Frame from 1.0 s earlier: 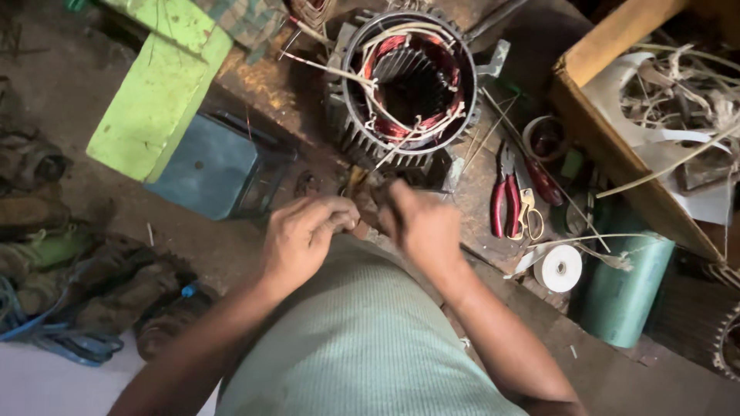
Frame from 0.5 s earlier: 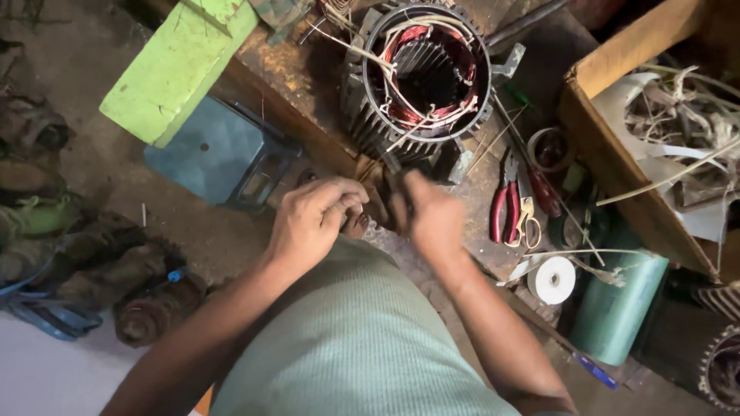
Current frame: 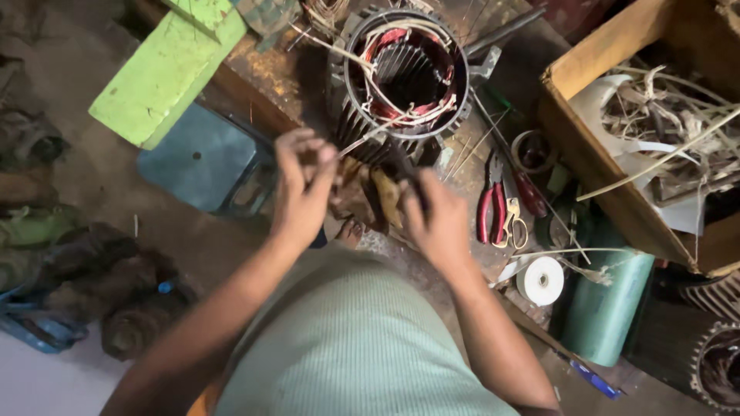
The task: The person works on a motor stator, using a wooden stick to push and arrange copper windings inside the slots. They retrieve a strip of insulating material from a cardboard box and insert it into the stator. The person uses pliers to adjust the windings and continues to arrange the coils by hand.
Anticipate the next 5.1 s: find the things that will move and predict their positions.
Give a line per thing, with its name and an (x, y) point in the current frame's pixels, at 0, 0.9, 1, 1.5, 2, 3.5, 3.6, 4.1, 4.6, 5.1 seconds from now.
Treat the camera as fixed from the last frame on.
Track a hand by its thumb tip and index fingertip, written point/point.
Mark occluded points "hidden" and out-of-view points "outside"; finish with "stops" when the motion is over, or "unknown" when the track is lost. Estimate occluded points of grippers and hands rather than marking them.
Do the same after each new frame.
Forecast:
dark metal scraping knife: (407, 172) (357, 195) (380, 169) (366, 181) (372, 175) (366, 182) (369, 181) (360, 189) (358, 186) (399, 149)
white-sleeved copper lead wire: (360, 141) (373, 149) (374, 148) (376, 142) (372, 142) (374, 141) (370, 141) (376, 143) (368, 145) (371, 140)
left hand: (332, 160)/(328, 146) (322, 209)/(330, 192) (323, 206)/(329, 193) (317, 200)/(330, 177) (315, 201)/(320, 188) (322, 193)/(336, 176) (315, 193)/(331, 173) (338, 194)/(340, 185) (320, 200)/(328, 180) (338, 193)/(349, 185)
right hand: (399, 194)/(405, 185) (369, 198)/(376, 185) (369, 197)/(377, 187) (369, 193)/(378, 181) (368, 199)/(373, 179) (374, 186)/(385, 182) (369, 187)/(379, 182) (365, 193)/(369, 183) (361, 189)/(372, 177) (384, 173)/(394, 172)

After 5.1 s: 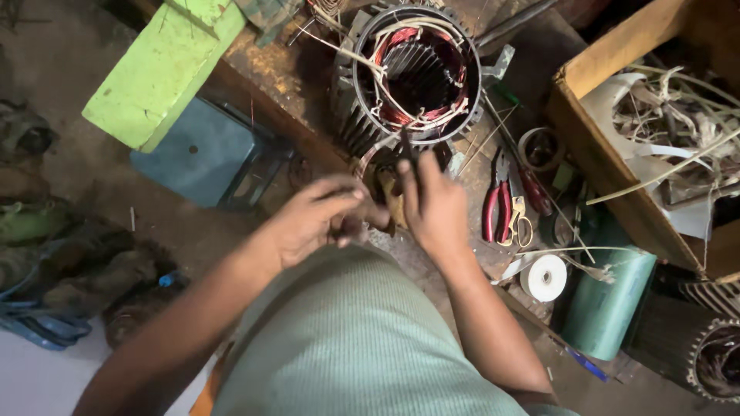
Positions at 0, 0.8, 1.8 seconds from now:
dark metal scraping knife: (408, 154) (378, 190) (383, 187)
left hand: (347, 200)/(357, 192) (353, 203)/(353, 192) (348, 207)/(343, 184)
right hand: (392, 178)/(403, 177) (380, 182)/(388, 178) (382, 185)/(392, 182)

